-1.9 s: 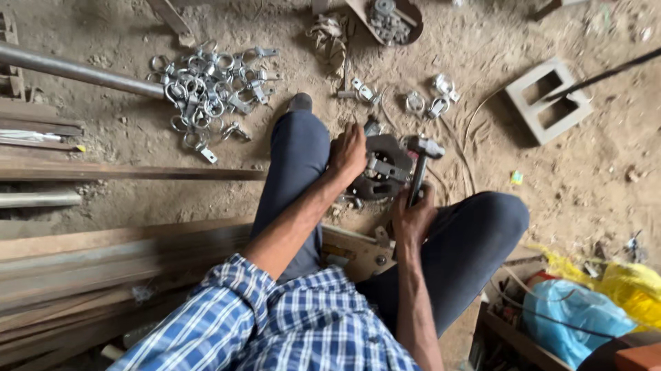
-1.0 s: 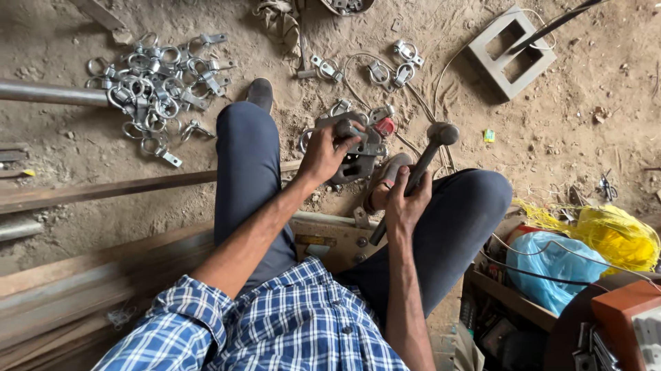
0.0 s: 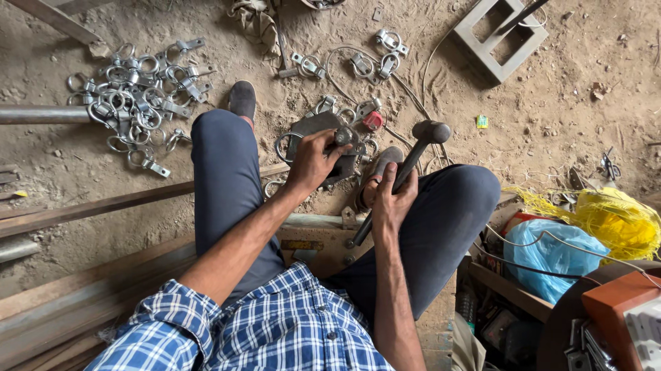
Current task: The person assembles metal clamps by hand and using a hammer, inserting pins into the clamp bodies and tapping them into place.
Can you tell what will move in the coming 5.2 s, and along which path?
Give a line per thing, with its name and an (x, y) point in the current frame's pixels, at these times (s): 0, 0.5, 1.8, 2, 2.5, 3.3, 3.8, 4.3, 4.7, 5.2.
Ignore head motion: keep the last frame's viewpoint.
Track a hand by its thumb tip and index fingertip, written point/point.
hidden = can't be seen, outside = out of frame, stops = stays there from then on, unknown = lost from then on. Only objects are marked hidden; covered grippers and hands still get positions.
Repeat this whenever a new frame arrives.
steel hammer with dark handle: (410, 163) (413, 163) (397, 166) (383, 176) (372, 194) (433, 185) (387, 195) (422, 235) (423, 233) (396, 219)
short steel punch: (341, 138) (329, 145) (348, 150) (352, 150) (360, 148) (349, 153) (357, 146) (325, 136) (328, 137) (350, 141)
left hand: (350, 148)/(345, 140) (343, 150)/(342, 139) (354, 154)/(353, 139) (355, 154)/(355, 137) (359, 153)/(360, 138) (349, 157)/(349, 141) (357, 154)/(356, 137) (335, 142)/(339, 136) (342, 143)/(344, 137) (349, 145)/(349, 133)
right hand: (392, 163)/(392, 175) (394, 165)/(395, 176) (388, 176)/(380, 170) (373, 192)/(367, 192) (363, 208)/(365, 210) (375, 198)/(380, 199) (379, 209)/(380, 223) (418, 250)/(399, 252) (420, 250)/(401, 251) (385, 231)/(384, 243)

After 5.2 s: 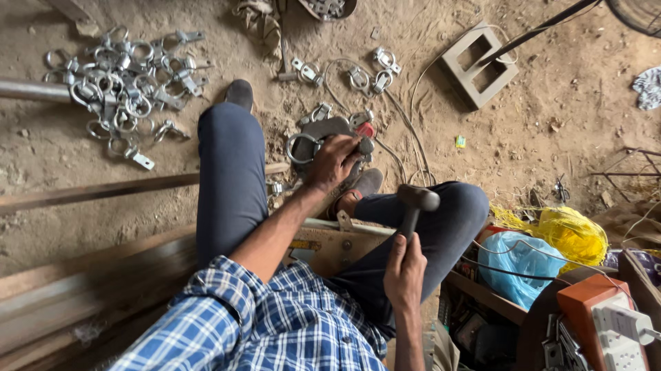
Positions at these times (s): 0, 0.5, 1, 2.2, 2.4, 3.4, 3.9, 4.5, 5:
steel hammer with dark handle: (409, 224) (494, 289) (436, 225) (408, 213) (453, 207) (406, 189) (377, 174) (376, 171) (381, 178)
short steel punch: (362, 148) (362, 150) (360, 137) (373, 147) (371, 150) (306, 78) (291, 104) (272, 121) (275, 124)
left hand: (361, 153)/(361, 141) (362, 155)/(365, 138) (360, 143)/(364, 137) (367, 153)/(372, 145) (365, 154)/(371, 145) (309, 91)/(313, 92) (296, 116)/(298, 122) (277, 129)/(278, 132) (281, 129)/(290, 135)
right hand: (400, 234)/(395, 245) (380, 197)/(386, 201) (434, 235)/(417, 240) (401, 226)/(401, 235) (418, 226)/(419, 232) (381, 200)/(391, 185) (360, 188)/(365, 173) (358, 186)/(362, 175) (365, 185)/(368, 181)

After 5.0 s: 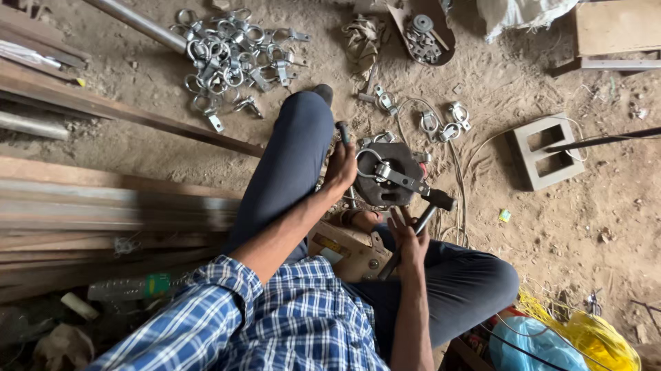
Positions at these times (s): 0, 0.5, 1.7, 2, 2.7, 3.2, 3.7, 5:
steel hammer with dark handle: (422, 222) (445, 262) (460, 265) (466, 268) (466, 266) (467, 261) (466, 264) (463, 259)
short steel punch: (344, 135) (345, 149) (321, 144) (347, 126) (390, 165) (395, 169) (410, 176) (397, 172)
left hand: (348, 142)/(352, 150) (332, 158)/(331, 151) (311, 155)/(303, 142) (339, 142)/(339, 153) (404, 177)/(403, 170) (405, 179)/(406, 175) (413, 184)/(411, 182) (406, 181)/(400, 180)
right hand: (404, 223)/(407, 220) (423, 272)/(426, 269) (442, 268)/(442, 272) (446, 268)/(446, 272) (447, 269)/(447, 273) (448, 266)/(448, 269) (447, 266)/(447, 273) (443, 261)/(442, 269)

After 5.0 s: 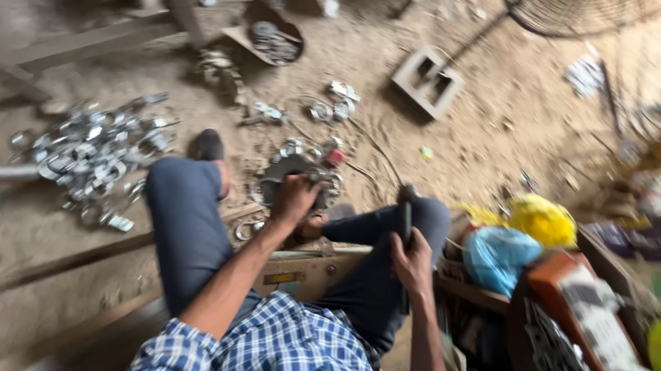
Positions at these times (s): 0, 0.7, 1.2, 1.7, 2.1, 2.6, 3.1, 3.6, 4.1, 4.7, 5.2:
steel hammer with dark handle: (407, 222) (407, 222) (405, 222) (406, 231) (362, 217) (338, 204) (369, 246) (375, 250) (374, 249) (342, 275) (289, 302)
short steel punch: (315, 178) (315, 173) (314, 176) (325, 180) (332, 179) (327, 180) (313, 176) (314, 188) (301, 186) (205, 229) (216, 222)
left hand: (326, 181)/(322, 183) (326, 180)/(320, 174) (324, 181)/(318, 175) (330, 186)/(327, 184) (329, 186)/(339, 174) (330, 184)/(327, 176) (324, 182)/(321, 175) (326, 185)/(324, 178) (316, 186)/(318, 182) (228, 227)/(236, 227) (233, 230)/(240, 226)
right hand: (393, 233)/(396, 240) (394, 229)/(395, 234) (393, 228)/(395, 240) (400, 235)/(403, 249) (358, 227)/(365, 229) (333, 214)/(341, 212) (366, 257)/(360, 269) (375, 258)/(366, 273) (376, 254)/(365, 268) (349, 283)/(345, 292) (296, 304)/(298, 287)

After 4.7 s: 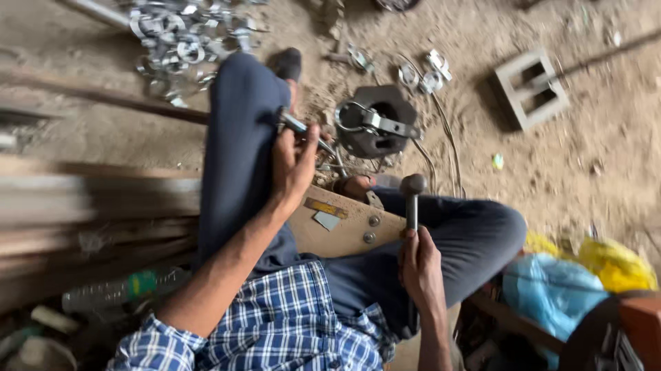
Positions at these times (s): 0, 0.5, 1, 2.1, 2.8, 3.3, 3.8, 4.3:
steel hammer with dark handle: (412, 218) (339, 233) (346, 218) stops
short steel punch: (295, 125) (311, 119) (313, 122) (332, 126) (332, 120) (328, 115) stops
left hand: (318, 131)/(322, 136) (325, 132)/(328, 135) (320, 122)/(321, 133) (338, 127)/(344, 132) (334, 126)/(344, 126) (334, 120)/(341, 122) (330, 118)/(338, 123) (332, 112)/(340, 126)
right hand: (412, 232)/(402, 241) (342, 240)/(348, 227) (383, 181)/(378, 180) (419, 144)/(395, 143) (398, 159)/(407, 138) (409, 139)/(407, 138) (405, 141)/(400, 145) (382, 146)/(400, 135)

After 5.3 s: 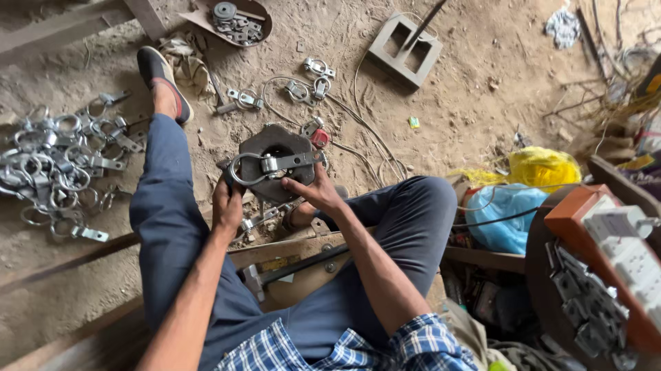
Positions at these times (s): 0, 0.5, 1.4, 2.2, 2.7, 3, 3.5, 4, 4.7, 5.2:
short steel punch: (227, 175) (242, 179) stops
left hand: (240, 180)/(247, 172) (248, 180)/(252, 181) (246, 176)/(253, 190) stops
right hand: (287, 184)/(304, 154) (297, 182)/(313, 162) (297, 184)/(327, 153) (299, 184)/(331, 154) (297, 186)/(325, 153) (297, 184)/(328, 154) (296, 186)/(322, 156) stops

